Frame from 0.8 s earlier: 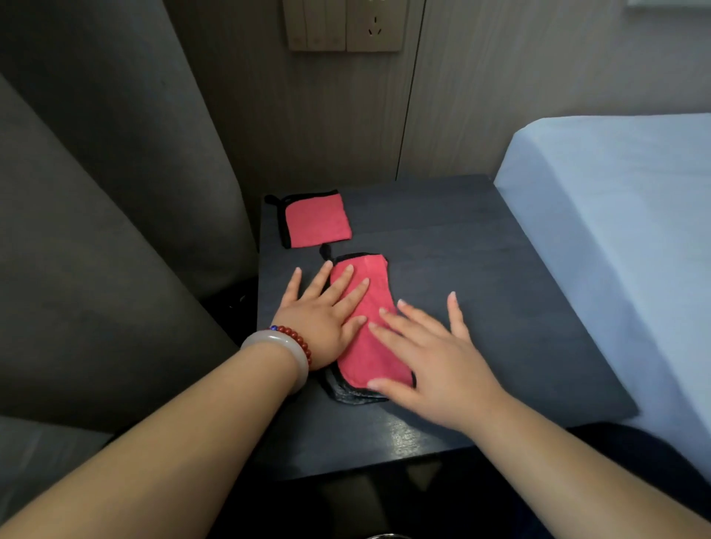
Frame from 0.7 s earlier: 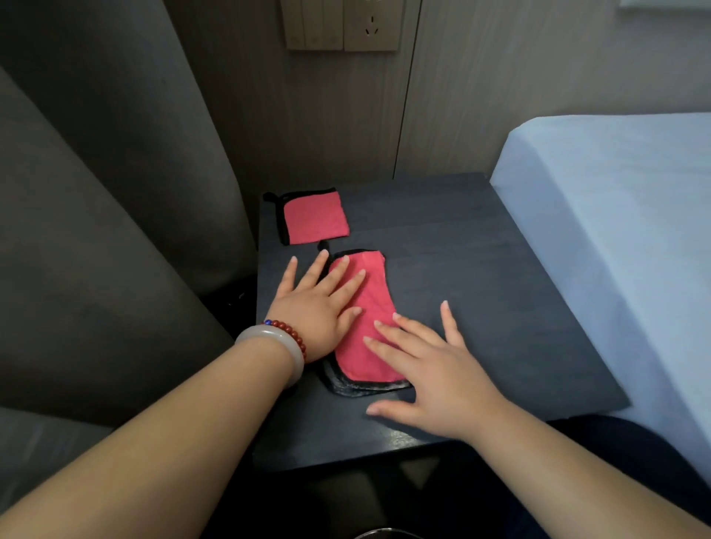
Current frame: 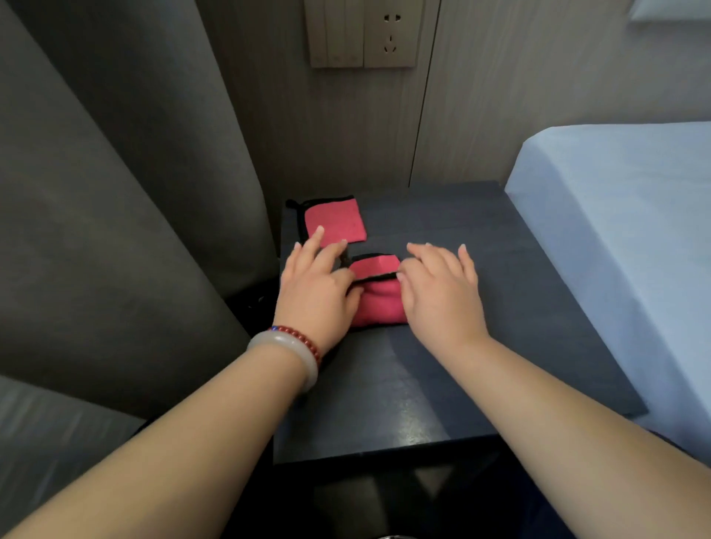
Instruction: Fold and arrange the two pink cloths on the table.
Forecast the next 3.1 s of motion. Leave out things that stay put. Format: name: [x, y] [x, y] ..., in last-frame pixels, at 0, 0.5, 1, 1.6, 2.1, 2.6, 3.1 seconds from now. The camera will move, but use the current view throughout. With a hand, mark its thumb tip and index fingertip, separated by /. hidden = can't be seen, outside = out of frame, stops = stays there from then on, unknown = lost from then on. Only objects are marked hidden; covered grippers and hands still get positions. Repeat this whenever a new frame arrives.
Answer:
pink cloth with black trim: [374, 291] [378, 287] [374, 285] [369, 286] [417, 267] [391, 218] [396, 211]
left hand: [356, 290]/[350, 286] [372, 266]/[368, 238] [358, 270]/[349, 237] [321, 270]/[321, 241] [349, 232]/[346, 208] [355, 219]/[346, 197] [358, 213]/[353, 193]
right hand: [408, 273]/[405, 275] [379, 257]/[381, 233] [409, 263]/[418, 234] [351, 275]/[355, 243] [399, 260]/[404, 234] [372, 216]/[368, 194] [373, 213]/[370, 192]

